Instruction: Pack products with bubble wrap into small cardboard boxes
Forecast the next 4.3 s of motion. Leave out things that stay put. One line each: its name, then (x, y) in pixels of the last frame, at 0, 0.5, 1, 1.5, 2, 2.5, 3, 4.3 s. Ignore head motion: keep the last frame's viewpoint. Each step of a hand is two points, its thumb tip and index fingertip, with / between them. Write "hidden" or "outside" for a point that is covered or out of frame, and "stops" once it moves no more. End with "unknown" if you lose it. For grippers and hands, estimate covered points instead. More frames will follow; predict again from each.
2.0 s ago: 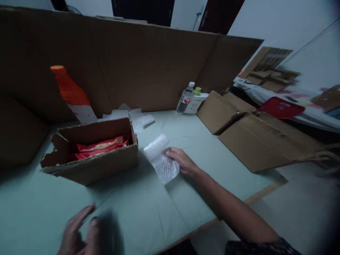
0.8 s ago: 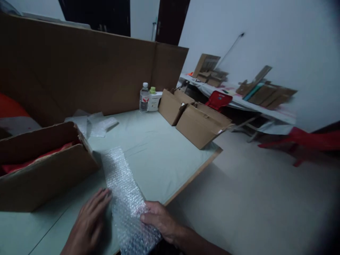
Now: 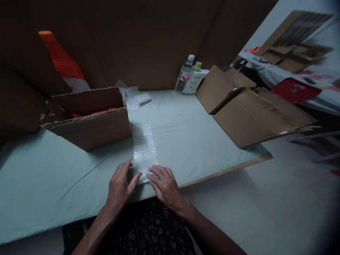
bubble wrap strip: (144, 154) (144, 157) (140, 162) (142, 168) (138, 178) (135, 112) (103, 125) hidden
cardboard box with red snack packets: (89, 119) (89, 119) (89, 119) (89, 119) (89, 119) (89, 119) (92, 114) outside
left hand: (137, 175)/(133, 161) (136, 177)/(138, 166) (133, 177)/(133, 165) (132, 172)/(129, 164) (134, 176)/(127, 161) (76, 130)/(71, 114) (77, 133)/(80, 128) outside
right hand: (151, 182)/(144, 177) (151, 183)/(147, 176) (146, 181)/(143, 172) (146, 180)/(143, 171) (144, 181)/(141, 166) (140, 120)/(136, 117) (111, 119)/(112, 122) (46, 142)/(36, 131)

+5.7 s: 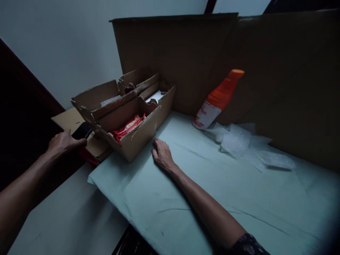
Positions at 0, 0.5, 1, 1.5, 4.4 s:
black smartphone: (81, 132) (85, 182) (158, 212) (178, 229) (81, 131)
left hand: (89, 136)/(74, 137) (89, 186)/(75, 172) (151, 206)/(142, 188) (156, 199)/(158, 196) (90, 138)/(75, 131)
right hand: (153, 151)/(152, 141) (152, 175)/(145, 170) (158, 204)/(154, 201) (182, 211)/(176, 196) unknown

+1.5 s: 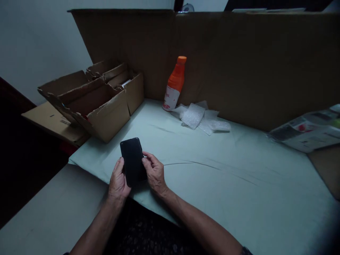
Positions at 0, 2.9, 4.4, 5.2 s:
black smartphone: (133, 161) (58, 119) hidden hidden
cardboard box with white and purple packs: hidden hidden outside (204, 179)
left hand: (125, 156)/(128, 155) (68, 125)/(51, 120) (181, 211)/(191, 203) (174, 189)/(165, 173)

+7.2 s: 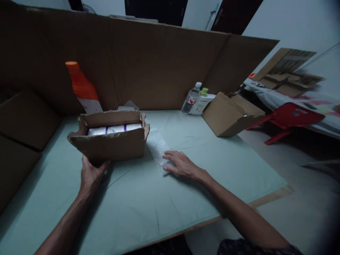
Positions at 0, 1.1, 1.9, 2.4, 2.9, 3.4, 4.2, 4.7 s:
cardboard box with white and purple packs: (110, 137) (117, 131) (117, 135) stops
bubble wrap strip: (159, 150) (151, 179) (151, 179) (156, 173) (128, 193) (124, 191) (129, 189) (112, 198)
left hand: (110, 159)/(93, 151) (109, 167)/(100, 155) (84, 153)/(87, 142) (146, 192)/(152, 174) (84, 210)/(95, 203) (113, 214)/(113, 190) (110, 217)/(113, 204) (97, 199)/(95, 189)
right hand: (164, 166)/(161, 156) (150, 150)/(147, 142) (145, 155)/(147, 137) (161, 152)/(162, 147) (173, 176)/(173, 175) (117, 209)/(111, 191) (163, 176)/(165, 176) (125, 202)/(121, 195)

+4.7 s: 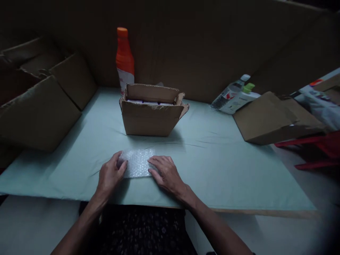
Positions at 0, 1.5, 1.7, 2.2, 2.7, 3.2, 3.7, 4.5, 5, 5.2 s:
cardboard box with white and purple packs: (152, 111) (152, 111) (152, 111) (152, 111) (152, 111) (152, 111) (154, 112) (100, 101) (93, 84) (91, 86)
bubble wrap strip: (138, 163) (138, 165) (137, 165) (135, 151) (151, 103) (152, 107) (90, 76) stops
left hand: (126, 160)/(123, 153) (122, 168)/(119, 170) (122, 168)/(116, 158) (117, 153)/(110, 139) (136, 101)/(139, 93) unknown
right hand: (148, 170)/(146, 163) (152, 162)/(151, 149) (155, 168)/(153, 151) (163, 151)/(155, 149) (172, 102)/(166, 103) (167, 99)/(164, 105) (172, 122)/(173, 114) (122, 103)/(123, 99) (112, 114)/(109, 105) (116, 132)/(114, 127)

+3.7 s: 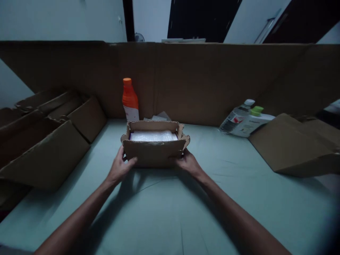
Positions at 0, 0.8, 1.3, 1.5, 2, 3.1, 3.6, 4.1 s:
cardboard box with white and purple packs: (154, 145) (102, 135) (98, 119) stops
cardboard box with white carton: (295, 145) (295, 145) (295, 145) (295, 145) (307, 146) (160, 191) (145, 153) (145, 154)
left hand: (135, 154)/(130, 141) (105, 163)/(87, 151) unknown
right hand: (173, 155)/(175, 145) (125, 136)/(125, 131) (115, 145)/(113, 136) (118, 164)/(116, 159) (280, 135)/(278, 132) (201, 218)/(192, 198) (177, 157)/(171, 152) (170, 131)/(167, 132)

